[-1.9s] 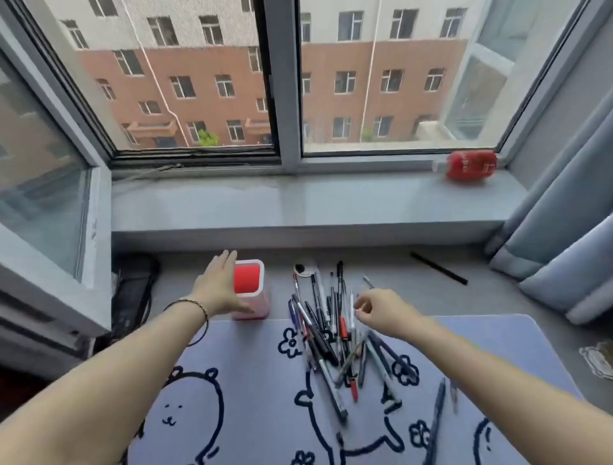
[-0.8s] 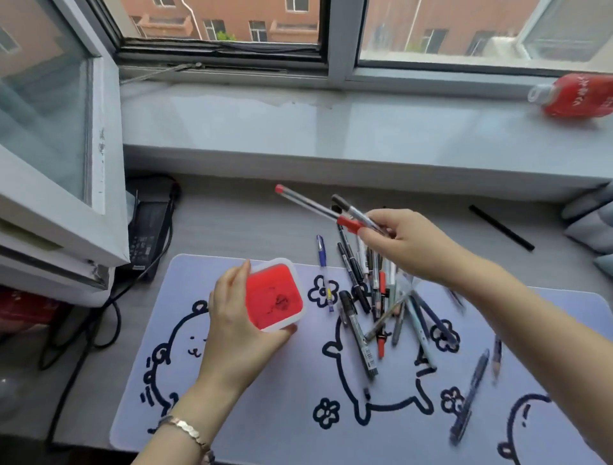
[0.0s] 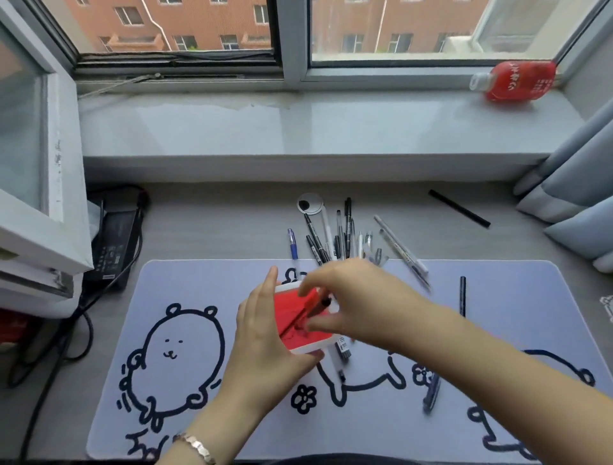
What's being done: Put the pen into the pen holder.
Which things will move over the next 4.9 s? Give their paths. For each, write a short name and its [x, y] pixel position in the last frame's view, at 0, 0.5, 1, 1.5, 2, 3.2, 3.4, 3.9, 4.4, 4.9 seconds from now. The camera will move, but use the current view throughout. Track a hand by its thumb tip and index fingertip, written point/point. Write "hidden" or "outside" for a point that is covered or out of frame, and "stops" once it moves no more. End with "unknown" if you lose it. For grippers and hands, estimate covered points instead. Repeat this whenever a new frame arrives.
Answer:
white and red pen holder: [303, 318] [227, 322] [244, 323] [267, 318] [219, 328] [339, 301] [394, 314] [435, 277] [422, 275] [411, 301]
red gel pen and black gel pen pair: [306, 313] [232, 298] [247, 310] [271, 292] [219, 297] [360, 273] [424, 293] [472, 252] [454, 248] [438, 272]
thick black marker and clear pen bunch: [341, 353] [317, 298] [365, 264] [258, 328] [211, 333] [325, 298] [373, 312] [420, 263] [408, 263] [390, 284]
blue capped ballpoint pen: [293, 249] [293, 249] [293, 249] [293, 249] [293, 249] [334, 278] [400, 293] [430, 256] [415, 257] [398, 277]
bunch of black pens: [316, 244] [316, 244] [316, 244] [316, 244] [316, 244] [316, 244] [316, 244] [321, 242] [322, 241] [348, 280]
left hand: [330, 345]/[278, 261] [261, 342]/[191, 277] [279, 346]/[207, 280] [304, 339]/[232, 273] [261, 340]/[177, 285] [372, 348]/[324, 246] [400, 360]/[371, 253] [311, 255]/[310, 253] [323, 244]/[317, 247] [340, 293]/[335, 307]
right hand: [306, 316]/[295, 296] [325, 331]/[327, 312] [346, 277]/[350, 280] [285, 301]/[294, 281] [300, 277]/[307, 267] [357, 344]/[368, 250] [374, 363]/[392, 268] [412, 309]/[448, 251] [404, 306]/[431, 247] [388, 337]/[418, 263]

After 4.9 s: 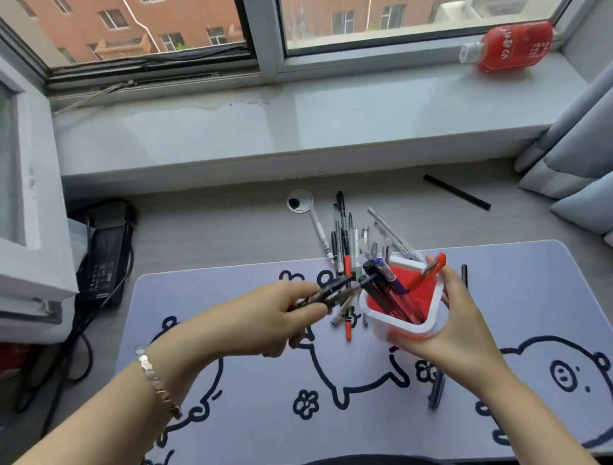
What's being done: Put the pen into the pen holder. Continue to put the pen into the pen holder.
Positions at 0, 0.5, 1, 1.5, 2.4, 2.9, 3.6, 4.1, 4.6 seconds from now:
white and red pen holder: [402, 303] [399, 324] [394, 316] [438, 282] [432, 288] [396, 312] [396, 324] [431, 293] [435, 283]
red gel pen and black gel pen pair: [426, 273] [420, 290] [403, 280] [467, 248] [458, 255] [407, 272] [397, 280] [423, 241] [431, 236]
thick black marker and clear pen bunch: [381, 286] [373, 295] [399, 275] [422, 258] [413, 266] hidden hidden hidden hidden
blue capped ballpoint pen: [390, 276] [383, 290] [407, 262] [428, 237] [417, 244] [364, 265] [391, 254] [410, 246] [416, 239]
bunch of black pens: [329, 291] [361, 321] [401, 289] [433, 264] [424, 271] [375, 291] [394, 279] [406, 272] [411, 266]
white pen and clear pen pair: [321, 233] [321, 233] [321, 233] [321, 233] [315, 227] [372, 308] [388, 318] [429, 283] [433, 272]
left hand: [325, 302]/[321, 317] [364, 315]/[364, 277] [385, 281]/[382, 237] [324, 226]/[311, 222] [316, 247]/[324, 250] [349, 311]/[353, 315] [380, 310]/[370, 309] [396, 233]/[397, 193] [339, 258]/[331, 258]
right hand: [381, 342]/[408, 262] [374, 364]/[406, 270] [353, 356]/[382, 270] [414, 316]/[454, 244] [407, 326]/[446, 253] [370, 352]/[398, 264] [363, 364]/[394, 273] [407, 327]/[448, 250] [413, 313]/[454, 244]

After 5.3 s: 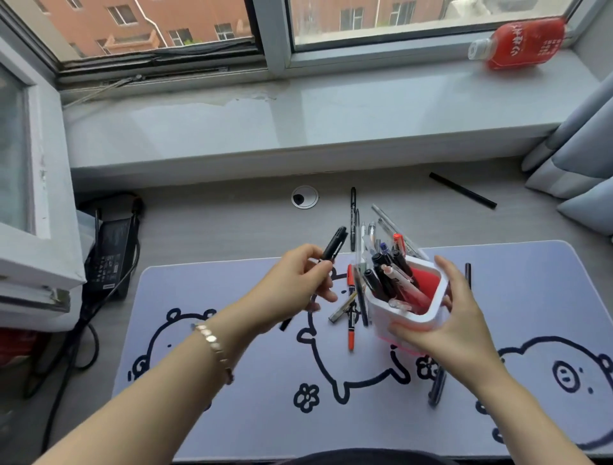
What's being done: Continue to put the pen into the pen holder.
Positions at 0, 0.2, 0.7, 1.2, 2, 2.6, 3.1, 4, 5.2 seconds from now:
white and red pen holder: [406, 297] [390, 309] [386, 311] [354, 270] [349, 247] [407, 313] [450, 318] [448, 312] [391, 317]
red gel pen and black gel pen pair: [399, 249] [378, 263] [357, 248] [335, 233] [336, 212] [390, 260] [444, 266] [443, 258] hidden
blue capped ballpoint pen: [385, 252] [373, 250] [344, 245] [316, 240] [320, 220] hidden hidden [423, 261] hidden
bunch of black pens: [380, 280] [361, 295] [346, 282] [329, 270] [322, 244] [373, 272] [421, 298] [417, 289] [364, 305]
white pen and clear pen pair: [403, 286] [385, 296] [367, 280] [350, 263] [347, 241] [407, 308] [451, 304] [448, 298] [393, 305]
black capped pens: [326, 259] [324, 275] [341, 263] [322, 258] [325, 234] hidden hidden hidden hidden
black pencil with clear cap: [295, 313] [307, 330] [226, 219] [226, 219] [237, 185] [372, 258] [436, 295] hidden hidden
red marker and gray pen pair: [351, 307] [351, 307] [351, 307] [351, 307] [351, 307] [351, 307] [347, 297] [342, 279] [374, 297]
left hand: [329, 262]/[335, 265] [323, 285]/[329, 284] [358, 274]/[333, 214] [325, 249]/[336, 229] [250, 199]/[246, 183] [385, 261]/[354, 186] [418, 313]/[433, 264] [348, 290]/[344, 285] [349, 285]/[374, 258]
right hand: [379, 330]/[418, 254] [367, 341]/[402, 266] [360, 353]/[389, 267] [335, 312]/[360, 232] [332, 282]/[359, 214] [380, 352]/[419, 271] [417, 352]/[471, 276] [420, 339]/[469, 270] [374, 349]/[405, 273]

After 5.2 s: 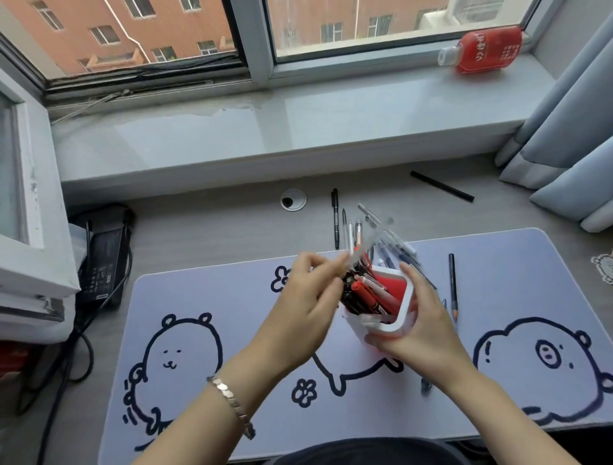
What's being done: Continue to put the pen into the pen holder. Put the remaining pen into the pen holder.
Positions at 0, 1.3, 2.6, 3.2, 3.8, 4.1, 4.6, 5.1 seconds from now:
white and red pen holder: [380, 305] [423, 260] [389, 300] [389, 302] [385, 307] [380, 312] [358, 315] [358, 308]
red gel pen and black gel pen pair: hidden [418, 209] [376, 247] [373, 248] [367, 252] [361, 255] [343, 266] [339, 268]
blue capped ballpoint pen: hidden [397, 217] [357, 256] hidden hidden hidden hidden hidden
bunch of black pens: [354, 295] [396, 242] [357, 282] hidden hidden hidden [339, 313] [340, 311]
white pen and clear pen pair: [381, 293] [424, 239] [386, 278] [386, 279] [380, 287] [378, 292] hidden hidden
red marker and gray pen pair: [362, 283] [410, 245] [369, 275] [366, 279] [358, 288] [353, 293] [345, 301] [343, 303]
slim black marker: [335, 219] [335, 219] [307, 245] [367, 209] [330, 277] [345, 288] [348, 294] hidden
dark gray retractable pen: [425, 383] [425, 383] [425, 383] [425, 383] [425, 383] [425, 383] [425, 383] [437, 352]
left hand: [338, 274]/[360, 248] [327, 211]/[320, 204] [323, 285]/[315, 287] [356, 231]/[358, 266] [352, 287]/[322, 225] [358, 289]/[346, 236] [369, 361]/[349, 251] [382, 349]/[350, 259]
right hand: [366, 336]/[391, 263] [402, 286]/[439, 222] [367, 333]/[396, 256] [369, 336]/[397, 255] [361, 343]/[391, 262] [361, 348]/[390, 263] [348, 365]/[373, 265] [471, 361]/[445, 354]

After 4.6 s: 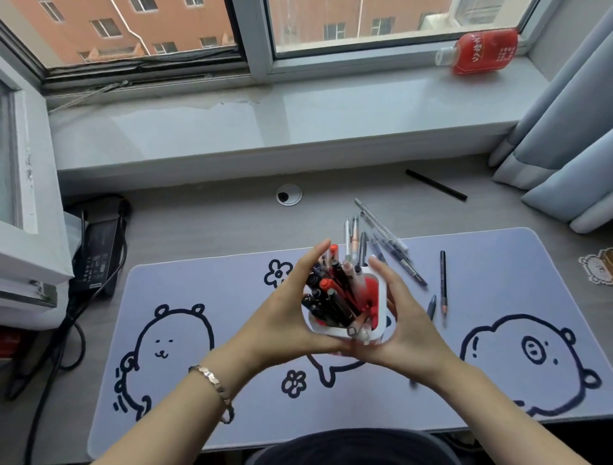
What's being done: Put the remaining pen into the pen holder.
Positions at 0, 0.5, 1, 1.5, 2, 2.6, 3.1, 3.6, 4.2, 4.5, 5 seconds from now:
white and red pen holder: [347, 305] [347, 298] [338, 297] [330, 294] [333, 310] [329, 307] [306, 290] [300, 280] stops
red gel pen and black gel pen pair: [333, 256] [329, 259] [321, 259] [313, 258] [333, 273] [330, 272] [302, 252] [300, 245] hidden hidden hidden
bunch of black pens: [328, 302] [329, 300] [320, 299] [313, 297] [321, 306] [316, 306] [294, 290] [289, 282] hidden hidden hidden
red marker and gray pen pair: [335, 292] [337, 293] [328, 292] [319, 290] [322, 290] [317, 289] [297, 276] [291, 268] hidden hidden hidden
dark gray retractable pen: [430, 309] [427, 346] [449, 298] [433, 217] [359, 246] [365, 271] [329, 263] [324, 259] hidden hidden hidden
dark pencil: [443, 285] [443, 285] [443, 285] [396, 241] [349, 278] [345, 277] [312, 260] [310, 253] hidden hidden hidden
pair of blue pens with frosted caps: [377, 251] [377, 251] [377, 251] [377, 251] [377, 251] [377, 251] [377, 251] [381, 262] [408, 242] [368, 240] [361, 229]
left hand: [356, 349]/[338, 241] [369, 338]/[340, 250] [356, 337]/[331, 251] [354, 333]/[322, 248] [349, 348]/[322, 256] [342, 345]/[315, 260] [330, 319]/[291, 244] [316, 310]/[287, 236] [334, 285]/[325, 230] [304, 232]/[304, 217] [294, 235]/[306, 224]
right hand: [335, 352]/[363, 256] [458, 356]/[434, 348] [460, 299]/[455, 296] [382, 242]/[396, 234] [333, 268]/[338, 262] [359, 273]/[377, 222] [377, 235]/[371, 229] [369, 256]/[380, 250] [407, 235]/[406, 234] [344, 238]/[345, 239] [351, 220]/[346, 220]

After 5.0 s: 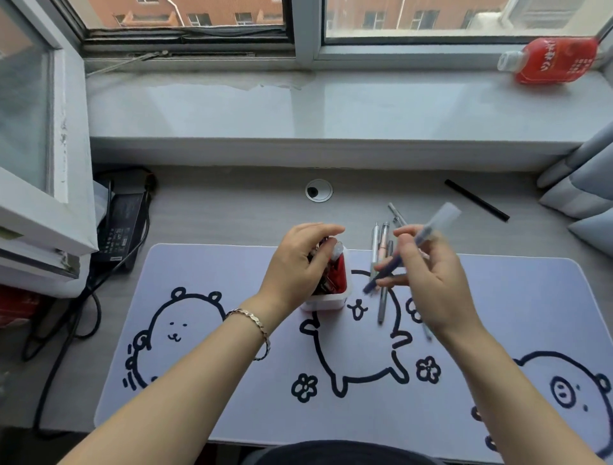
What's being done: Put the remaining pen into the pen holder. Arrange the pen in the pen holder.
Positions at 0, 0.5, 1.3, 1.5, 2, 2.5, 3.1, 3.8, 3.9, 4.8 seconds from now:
pair of blue pens with frosted caps: [412, 247] [340, 267] [340, 267] [340, 267] hidden hidden hidden hidden hidden hidden
mint green pen: [423, 305] [423, 305] [423, 305] [396, 289] [369, 281] [448, 282] [377, 266] hidden hidden hidden
slim gray pen: [384, 292] [384, 292] [384, 292] [390, 281] [351, 264] hidden hidden hidden hidden hidden
white-green pen and peach pen pair: [378, 251] [378, 251] [378, 251] [378, 251] [378, 251] [378, 251] [378, 251] [378, 251] [371, 250] [413, 270]
left hand: [329, 239]/[341, 228] [328, 253]/[331, 225] [341, 259]/[328, 218] [329, 249]/[330, 224] [324, 246]/[332, 228] [340, 248]/[340, 234] [332, 258]/[339, 233] [341, 263]/[339, 236] [342, 262]/[340, 237] [332, 256]/[340, 237]
right hand: [398, 233]/[392, 233] [348, 245]/[347, 226] [379, 280]/[397, 270] [384, 281]/[390, 283] [343, 271]/[345, 269] [423, 253]/[457, 218] [368, 253]/[385, 228] [368, 236]/[394, 225] [363, 236]/[388, 226] [358, 272]/[370, 268]

